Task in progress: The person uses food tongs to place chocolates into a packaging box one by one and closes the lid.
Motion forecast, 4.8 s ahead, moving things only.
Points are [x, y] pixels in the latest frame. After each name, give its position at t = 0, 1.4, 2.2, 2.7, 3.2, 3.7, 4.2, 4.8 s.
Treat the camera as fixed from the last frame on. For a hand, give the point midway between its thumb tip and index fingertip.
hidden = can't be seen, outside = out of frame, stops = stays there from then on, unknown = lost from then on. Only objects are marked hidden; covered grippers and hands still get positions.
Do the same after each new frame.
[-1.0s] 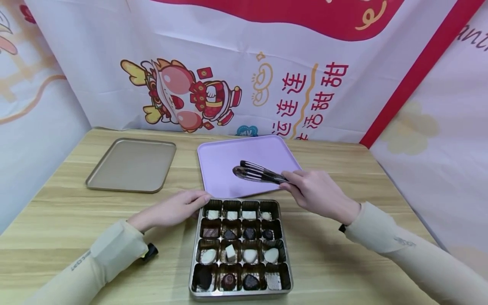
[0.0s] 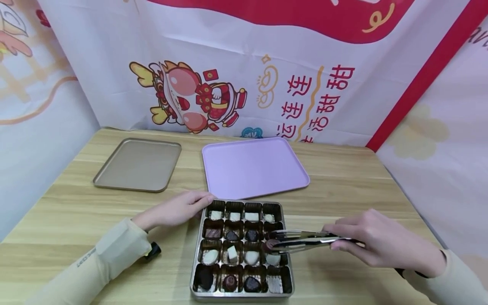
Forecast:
metal food tongs: [313, 241] [304, 186] [289, 168] [295, 170] stops
round brown chocolate: [271, 245] [277, 278] stops
square metal box lid: [139, 165] [139, 165] [139, 165] [139, 165] [139, 165] [139, 162] [140, 158] [211, 148]
left hand: [213, 198] [212, 198] [211, 201] [209, 196] [123, 142] unknown
right hand: [323, 243] [310, 193] [292, 171] [294, 164] [295, 157] [293, 161] [292, 156] [278, 150]

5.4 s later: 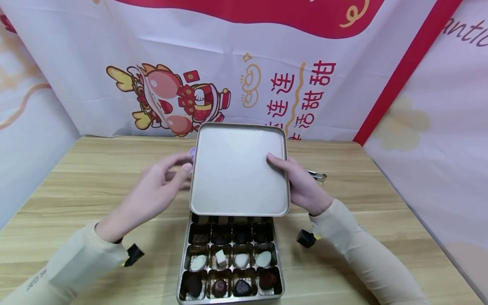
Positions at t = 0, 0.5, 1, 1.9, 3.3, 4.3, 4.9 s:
square metal box lid: [239, 169] [237, 184] [228, 181] [225, 223] [229, 246] stops
left hand: [193, 163] [201, 180] [191, 183] [190, 193] [198, 210] [199, 198] [208, 201]
right hand: [261, 155] [258, 152] [268, 167] [253, 191] [254, 203] [246, 198] [248, 189]

